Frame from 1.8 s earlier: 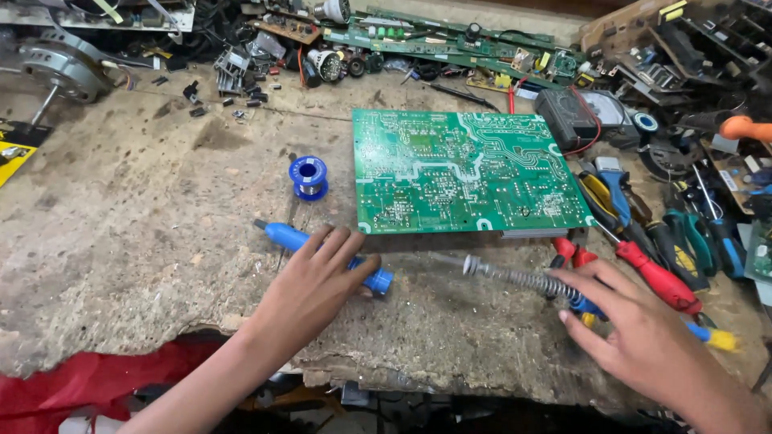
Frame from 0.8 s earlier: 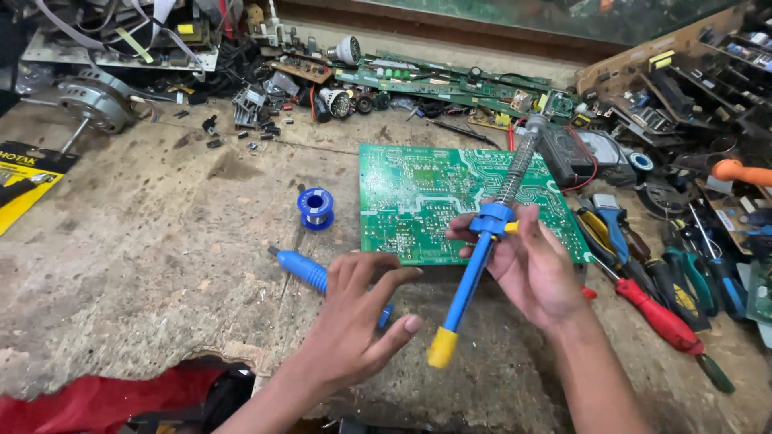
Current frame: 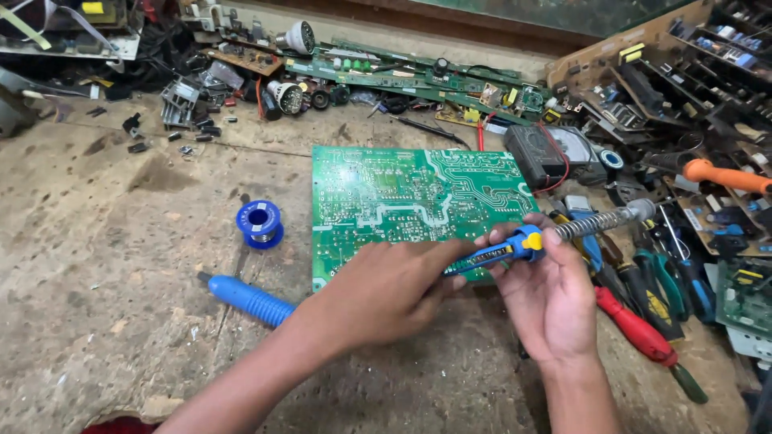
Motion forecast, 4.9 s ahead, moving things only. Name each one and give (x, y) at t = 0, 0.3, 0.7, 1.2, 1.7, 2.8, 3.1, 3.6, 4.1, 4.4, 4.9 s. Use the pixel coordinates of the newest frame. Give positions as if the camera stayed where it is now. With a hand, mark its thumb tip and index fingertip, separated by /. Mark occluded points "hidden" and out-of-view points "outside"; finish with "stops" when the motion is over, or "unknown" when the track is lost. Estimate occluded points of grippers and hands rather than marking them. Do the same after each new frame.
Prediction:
blue and yellow spring plunger assembly: (523, 244) (498, 249) (524, 285) (535, 293) (491, 237) (464, 249) (482, 246) (468, 285) (446, 274) (447, 273) (452, 292)
left hand: (457, 283)/(473, 246) (441, 291)/(463, 246) (456, 312)/(485, 297) (468, 322)/(492, 310) (398, 255)/(435, 234) (445, 275)/(427, 238) (454, 288)/(451, 234) (456, 275)/(472, 294) (450, 272)/(450, 295) (454, 274)/(450, 291) (484, 295)/(464, 288)
right hand: (546, 234)/(526, 221) (518, 238)/(503, 228) (572, 254)/(540, 257) (566, 253)/(541, 271) (545, 277)/(581, 227) (467, 295)/(501, 264) (494, 278)/(506, 264) (469, 320)/(487, 294) (461, 287)/(465, 287) (462, 290)/(465, 284) (482, 322)/(495, 321)

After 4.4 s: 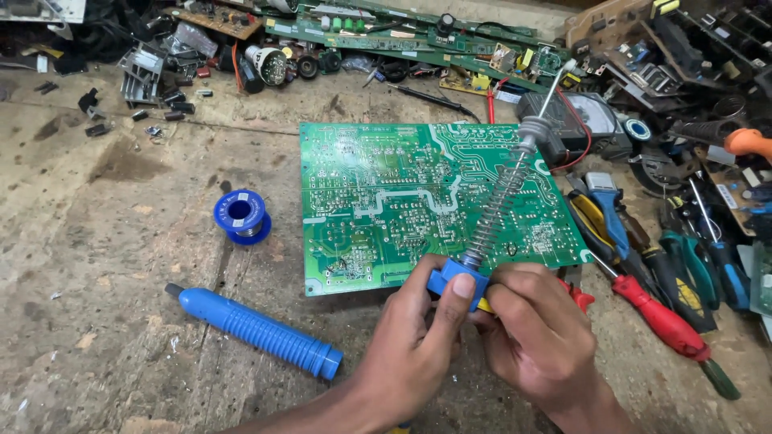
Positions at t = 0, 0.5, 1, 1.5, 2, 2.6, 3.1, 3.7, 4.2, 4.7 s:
blue and yellow spring plunger assembly: (461, 281) (469, 306) (436, 309) (430, 295) (426, 292) (429, 290) (431, 291) (430, 294) (461, 313) (484, 302)
left hand: (470, 283)/(464, 300) (512, 319)/(483, 302) (465, 282)/(439, 311) (457, 272)/(430, 302) (453, 269)/(430, 301) (460, 266)/(431, 301) (459, 270)/(442, 305) (456, 271)/(450, 301) (455, 272)/(467, 301) (506, 349)/(506, 252)
right hand: (480, 304)/(484, 294) (505, 342)/(520, 339) (450, 341)/(473, 312) (442, 327)/(464, 317) (437, 322)/(463, 328) (455, 334)/(470, 318) (455, 338)/(463, 314) (452, 338)/(463, 319) (501, 347)/(497, 302) (499, 351)/(476, 274)

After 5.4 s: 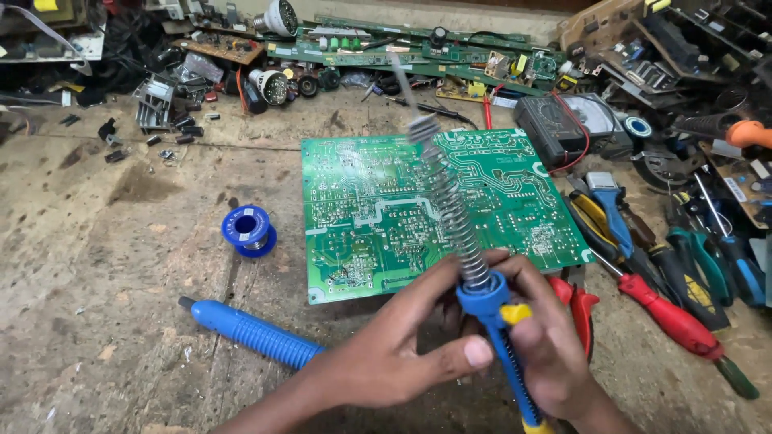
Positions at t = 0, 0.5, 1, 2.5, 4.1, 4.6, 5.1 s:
blue and yellow spring plunger assembly: (484, 295) (460, 298) (456, 302) (491, 311) (439, 325) (440, 326) (452, 331)
left hand: (495, 350)/(504, 279) (448, 283)/(469, 264) (453, 280)/(451, 307) (472, 338)/(480, 267) (479, 333)/(455, 297) (481, 332)/(452, 299) (468, 346)/(457, 303)
right hand: (516, 328)/(477, 279) (510, 311)/(513, 279) (475, 330)/(479, 305) (527, 329)/(480, 269) unknown

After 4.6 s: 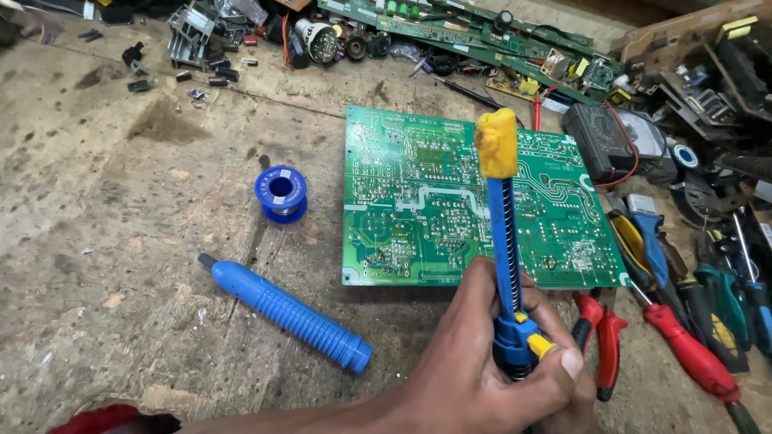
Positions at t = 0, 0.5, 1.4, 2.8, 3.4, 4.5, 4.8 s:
blue and yellow spring plunger assembly: (515, 342) (524, 349) (500, 325) (562, 295) (530, 303) (505, 304) (563, 295)
left hand: (574, 359)/(527, 314) (575, 377)/(541, 321) (342, 150)/(369, 174) (427, 214)/(434, 194) (402, 185)/(441, 208) (487, 250)/(488, 255) (488, 280)/(479, 241)

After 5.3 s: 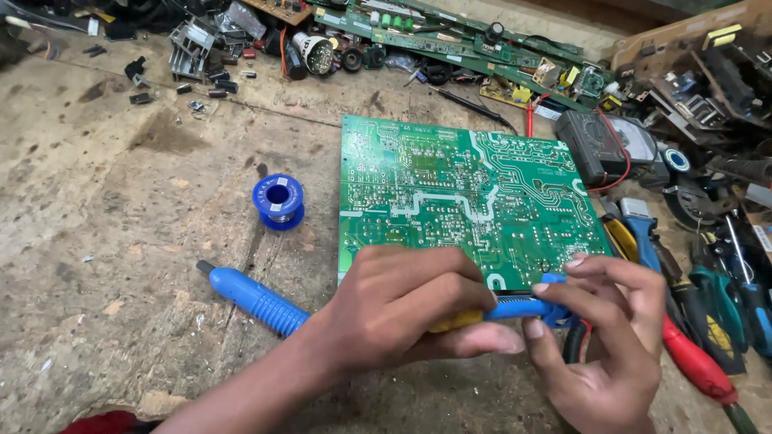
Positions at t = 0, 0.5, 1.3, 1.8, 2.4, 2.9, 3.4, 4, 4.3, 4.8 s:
blue and yellow spring plunger assembly: (554, 303) (547, 311) (552, 322) (530, 336) (536, 327) (526, 311) (502, 336) (506, 338) (480, 357) (510, 335)
left hand: (511, 346)/(483, 300) (414, 213)/(414, 251) (509, 336)/(513, 305) (497, 318)/(513, 309) (497, 300)/(503, 280) (289, 163)/(369, 164) (441, 268)/(504, 263) (430, 221)/(485, 254) (515, 299)/(540, 296) (429, 229)/(462, 258)
right hand: (536, 312)/(547, 285) (514, 332)/(545, 295) (531, 349)/(569, 319) (507, 363)/(520, 331) (515, 362)/(553, 296) (523, 347)/(543, 298) (507, 353)/(520, 311) (504, 364)/(514, 309) (486, 374)/(486, 330) (509, 366)/(516, 309)

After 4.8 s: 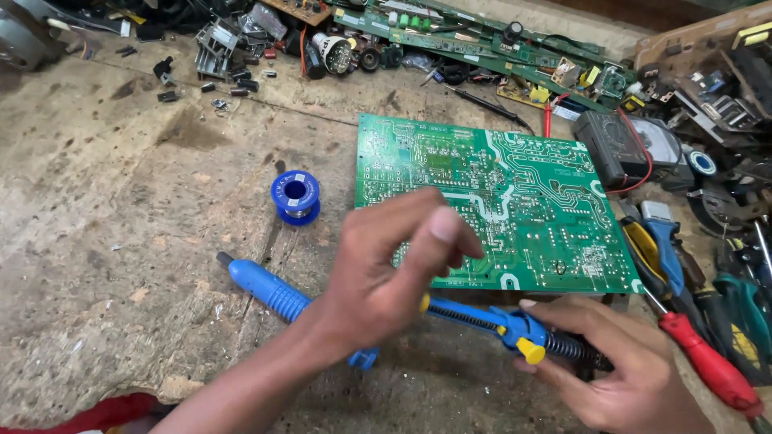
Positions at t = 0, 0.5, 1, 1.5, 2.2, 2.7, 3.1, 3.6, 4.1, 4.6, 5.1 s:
blue and yellow spring plunger assembly: (522, 332) (562, 329) (573, 342) (568, 348) (551, 334) (537, 339) (542, 334) (552, 314) (562, 337) (552, 345) (578, 327)
left hand: (444, 222)/(475, 253) (481, 298)/(487, 233) (534, 331)/(520, 303) (546, 362)/(544, 312) (541, 338)/(538, 299) (472, 255)/(484, 262) (473, 256)/(479, 250) (431, 237)/(453, 219) (568, 433)/(585, 279) (588, 413)/(582, 298) (554, 343)/(570, 280)
right hand: (521, 365)/(530, 308) (552, 355)/(581, 299) (571, 374)/(595, 317) (539, 376)/(589, 339) (524, 363)/(571, 324) (519, 374)/(564, 328) (524, 370)/(569, 323) (539, 376)/(539, 276) (522, 391)/(548, 308) (526, 384)/(536, 316) (635, 354)/(545, 285)

